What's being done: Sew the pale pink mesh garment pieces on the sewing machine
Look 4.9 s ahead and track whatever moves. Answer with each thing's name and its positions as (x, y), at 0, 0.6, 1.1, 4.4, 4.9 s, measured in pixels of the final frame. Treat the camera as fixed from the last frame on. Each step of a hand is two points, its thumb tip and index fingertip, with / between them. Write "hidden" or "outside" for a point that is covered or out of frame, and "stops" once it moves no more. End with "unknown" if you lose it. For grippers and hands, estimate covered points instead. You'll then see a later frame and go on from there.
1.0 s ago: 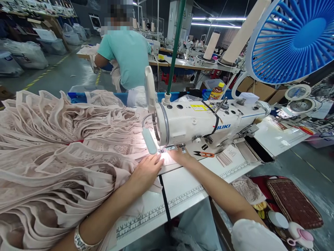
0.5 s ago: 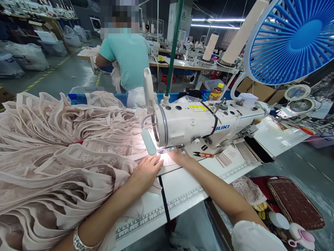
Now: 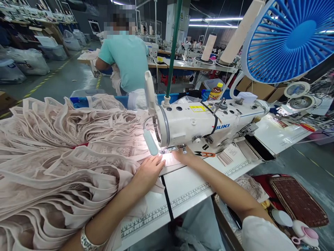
right hand: (173, 148)/(168, 148) (168, 153)/(175, 158) (168, 151)/(167, 154) unknown

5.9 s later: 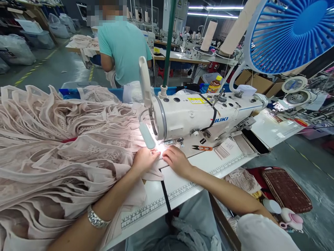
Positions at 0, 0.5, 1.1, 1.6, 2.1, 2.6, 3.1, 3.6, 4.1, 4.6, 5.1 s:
pale pink mesh garment piece: (161, 151) (161, 151) (161, 150) (162, 152) (161, 153) (163, 153) (163, 153) (162, 152) (164, 152) (166, 152) (170, 158)
left hand: (159, 152)/(154, 158) (158, 153)/(155, 159) (158, 152)/(154, 158) (158, 153)/(154, 157) (158, 152)/(158, 155) (159, 152)/(158, 156) (159, 152)/(159, 155) (159, 152)/(159, 156) (159, 153)/(159, 156) (157, 152)/(158, 154) (161, 166)/(163, 167)
right hand: (163, 155)/(163, 158) (165, 157)/(165, 161) (161, 156)/(163, 160) (165, 160)/(163, 163) (162, 154)/(164, 159) (169, 160)/(168, 165) (165, 156)/(167, 161) (163, 156)/(164, 158) (169, 162)/(168, 165) (168, 165)/(167, 168) (176, 166)/(179, 169)

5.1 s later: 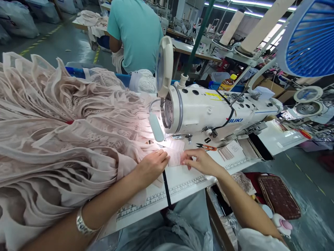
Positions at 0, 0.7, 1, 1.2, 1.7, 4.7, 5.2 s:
pale pink mesh garment piece: (174, 153) (171, 159) (171, 160) (171, 160) (172, 158) (170, 148) (171, 147)
left hand: (165, 159)/(166, 161) (166, 160)/(166, 162) (167, 160)/(166, 161) (167, 160)/(167, 161) (165, 159)/(166, 162) (159, 152)/(165, 145) (160, 151)/(165, 145)
right hand: (180, 161)/(183, 165) (168, 151)/(170, 152) (168, 152)/(169, 153) (168, 152)/(167, 155) (171, 149)/(169, 147) (173, 140)/(170, 139) unknown

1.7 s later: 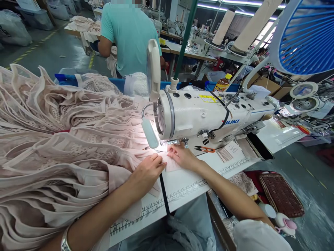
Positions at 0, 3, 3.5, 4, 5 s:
pale pink mesh garment piece: (170, 162) (167, 153) (168, 152) (168, 151) (163, 150)
left hand: (162, 165)/(163, 167) (156, 157)/(162, 150) (157, 156)/(162, 149) (153, 155)/(160, 148) (158, 157)/(160, 159)
right hand: (168, 153)/(166, 151) (170, 144)/(167, 142) unknown

